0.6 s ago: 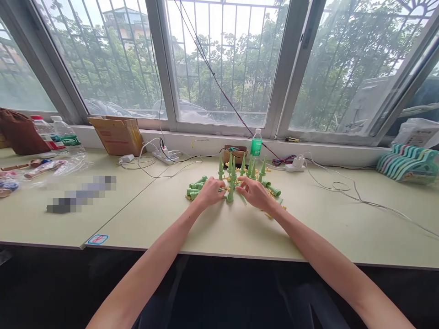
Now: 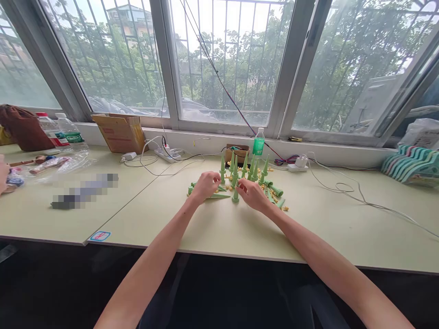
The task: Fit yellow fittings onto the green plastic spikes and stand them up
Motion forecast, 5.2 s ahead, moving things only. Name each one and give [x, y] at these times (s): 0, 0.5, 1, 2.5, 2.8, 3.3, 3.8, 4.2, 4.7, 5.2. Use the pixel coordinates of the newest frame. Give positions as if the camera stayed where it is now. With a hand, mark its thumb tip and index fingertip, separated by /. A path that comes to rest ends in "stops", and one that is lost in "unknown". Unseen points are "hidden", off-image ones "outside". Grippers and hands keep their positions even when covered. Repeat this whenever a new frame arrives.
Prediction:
left hand: [221, 182]/[222, 184] [215, 188]/[215, 192] [210, 187]/[206, 191] [211, 204]/[210, 207] [201, 201]/[193, 196] [200, 206]/[192, 203] [208, 207]/[202, 206] [210, 205]/[205, 205] stops

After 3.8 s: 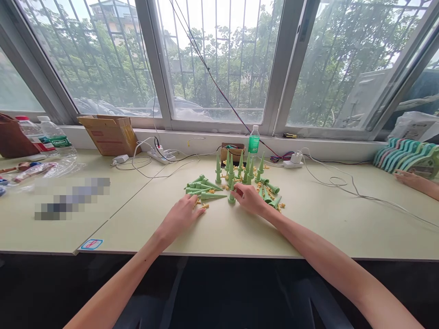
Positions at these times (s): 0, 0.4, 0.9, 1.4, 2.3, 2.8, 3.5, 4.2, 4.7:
green plastic spike: [231, 196] [231, 196] [231, 196] [231, 196] [235, 190] [233, 192] [233, 191] [234, 191] [236, 186]
small yellow fitting: [205, 207] [206, 207] [206, 206] [206, 206] [229, 202] stops
left hand: [204, 207]/[199, 207] [207, 206]/[202, 206] [207, 205]/[206, 208] [207, 205]/[204, 206] [221, 186]/[217, 185] [195, 177]/[197, 179] [202, 176]/[205, 184] [201, 175]/[206, 180] [234, 177]/[235, 183]
right hand: [233, 192]/[234, 196] [232, 192]/[234, 196] [232, 192]/[234, 195] [232, 193]/[233, 195] [236, 186]/[239, 190] [234, 189]/[238, 193] [234, 189]/[237, 193] [235, 187]/[237, 191] [238, 181]/[240, 186]

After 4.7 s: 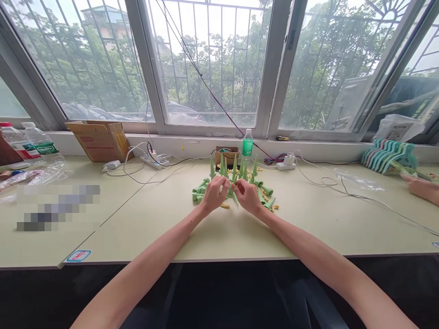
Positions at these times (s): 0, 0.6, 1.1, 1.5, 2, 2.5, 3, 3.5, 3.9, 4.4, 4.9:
green plastic spike: [230, 189] [228, 186] [221, 182] [221, 182] [217, 179] [220, 182] [222, 185] stops
small yellow fitting: [225, 207] [225, 207] [225, 207] [225, 203] [225, 197] [228, 187] stops
left hand: [228, 181]/[229, 186] [230, 188]/[230, 187] [224, 179]/[222, 183] [224, 178]/[223, 178] [220, 176]/[219, 178] [223, 177]/[222, 179] [226, 179]/[225, 180] [226, 180]/[225, 180] [228, 183]/[227, 182] stops
right hand: [233, 184]/[235, 189] [234, 184]/[234, 188] [226, 205]/[228, 205] [226, 204]/[228, 205] [226, 197]/[228, 201] [230, 188]/[230, 192] stops

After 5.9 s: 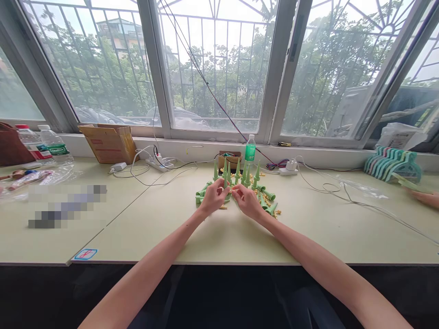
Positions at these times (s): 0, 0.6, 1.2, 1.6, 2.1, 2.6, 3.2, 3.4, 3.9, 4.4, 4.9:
green plastic spike: [226, 185] [227, 186] [228, 183] [229, 185] [232, 191] [232, 184] [231, 189] [232, 190] [231, 185] [233, 184] [233, 191]
left hand: [231, 188]/[230, 188] [230, 191]/[231, 188] [228, 183]/[228, 182] [232, 187]/[230, 184] [234, 194]/[232, 183] [232, 189]/[227, 179] [230, 184]/[229, 183] [231, 187]/[231, 183] [233, 192]/[231, 179] [230, 186]/[230, 182] [231, 186]/[231, 186]
right hand: [233, 192]/[232, 193] [234, 191]/[237, 200] [238, 187]/[238, 195] stops

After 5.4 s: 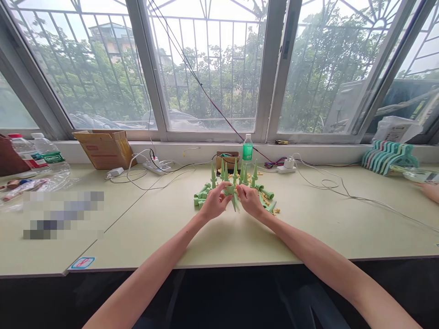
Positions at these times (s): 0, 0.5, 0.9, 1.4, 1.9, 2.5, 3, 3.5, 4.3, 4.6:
left hand: [234, 195]/[232, 188] [235, 195]/[232, 184] [225, 183]/[229, 202] [232, 190]/[232, 198] [233, 196]/[238, 189] [233, 189]/[230, 191] [234, 194]/[232, 185] [226, 184]/[229, 197] [233, 191]/[235, 193] [235, 194]/[238, 188]

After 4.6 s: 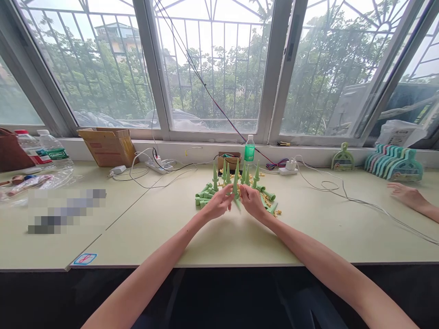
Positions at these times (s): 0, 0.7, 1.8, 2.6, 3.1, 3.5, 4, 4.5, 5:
left hand: [237, 195]/[240, 188] [233, 188]/[232, 187] [236, 195]/[237, 187] [235, 194]/[233, 183] [226, 180]/[229, 198] [229, 182]/[235, 198] [237, 191]/[234, 198] [238, 198]/[237, 192] [237, 197]/[238, 192]

